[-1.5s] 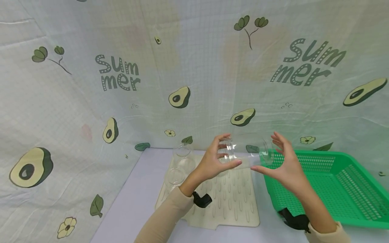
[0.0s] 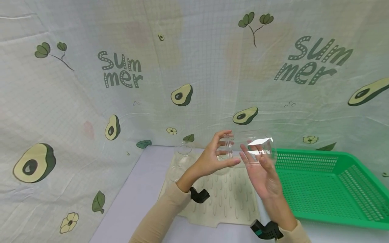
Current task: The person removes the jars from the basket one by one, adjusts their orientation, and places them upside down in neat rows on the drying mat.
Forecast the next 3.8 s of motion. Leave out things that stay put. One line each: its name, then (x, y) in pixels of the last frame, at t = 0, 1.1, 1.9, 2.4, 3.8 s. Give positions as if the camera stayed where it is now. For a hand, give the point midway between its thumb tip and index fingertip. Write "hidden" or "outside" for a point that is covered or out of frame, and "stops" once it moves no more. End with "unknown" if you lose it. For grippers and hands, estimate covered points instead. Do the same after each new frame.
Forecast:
clear plastic jar: (250, 148) (245, 160) (231, 174) (228, 176) (221, 186)
left hand: (237, 146) (204, 145) (171, 162) (168, 181) (172, 195)
right hand: (261, 148) (250, 155) (234, 171) (232, 175) (224, 182)

